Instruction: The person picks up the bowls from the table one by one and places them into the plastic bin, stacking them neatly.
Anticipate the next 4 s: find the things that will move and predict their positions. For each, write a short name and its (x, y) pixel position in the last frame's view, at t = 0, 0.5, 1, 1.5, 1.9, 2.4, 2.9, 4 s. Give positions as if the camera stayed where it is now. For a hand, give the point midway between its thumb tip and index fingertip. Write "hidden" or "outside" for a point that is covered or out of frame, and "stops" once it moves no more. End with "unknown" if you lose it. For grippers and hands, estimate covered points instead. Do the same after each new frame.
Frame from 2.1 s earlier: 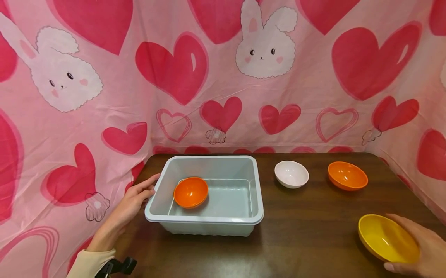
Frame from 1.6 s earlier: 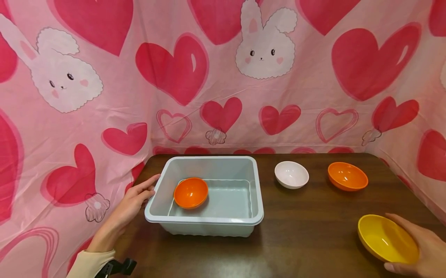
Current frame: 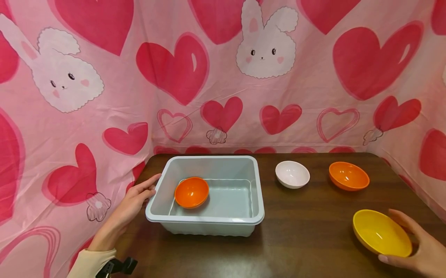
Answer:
yellow bowl: (382, 234) (382, 229) (379, 224) (375, 218) (364, 213) (352, 207) (340, 201) (322, 187)
right hand: (389, 230) (392, 223) (389, 216) (386, 212) (375, 207) (362, 204) (348, 201) (330, 186)

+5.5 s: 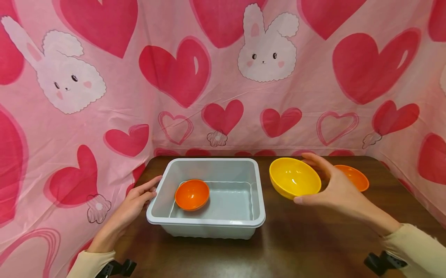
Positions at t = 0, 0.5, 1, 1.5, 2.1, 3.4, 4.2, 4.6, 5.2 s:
yellow bowl: (295, 178) (283, 176) (273, 174) (261, 174) (250, 171) (225, 169) (206, 169) (197, 170) (188, 173)
right hand: (300, 174) (288, 172) (277, 170) (264, 171) (254, 169) (226, 167) (207, 166) (198, 168) (189, 170)

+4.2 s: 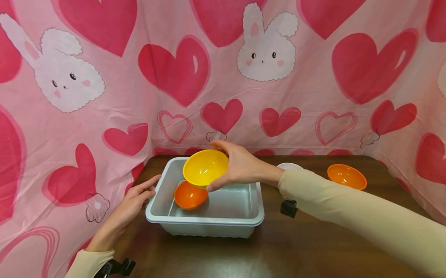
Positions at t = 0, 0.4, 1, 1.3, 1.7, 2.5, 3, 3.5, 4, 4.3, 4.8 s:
yellow bowl: (206, 168) (196, 169) (188, 172) (184, 173) (183, 174) (183, 177) (184, 179) (185, 181) (187, 185) stops
right hand: (207, 165) (197, 167) (189, 169) (185, 170) (184, 171) (184, 175) (186, 177) (188, 180) (189, 183) stops

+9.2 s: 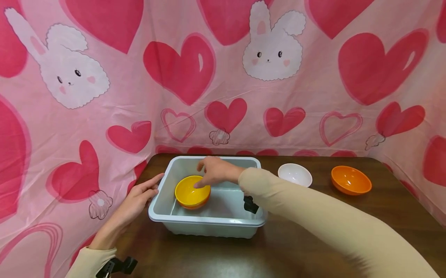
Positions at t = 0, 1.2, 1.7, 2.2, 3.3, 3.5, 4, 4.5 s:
right hand: (195, 181) (221, 184) (230, 185) (249, 185) (276, 190) (280, 187) (289, 184) (293, 181)

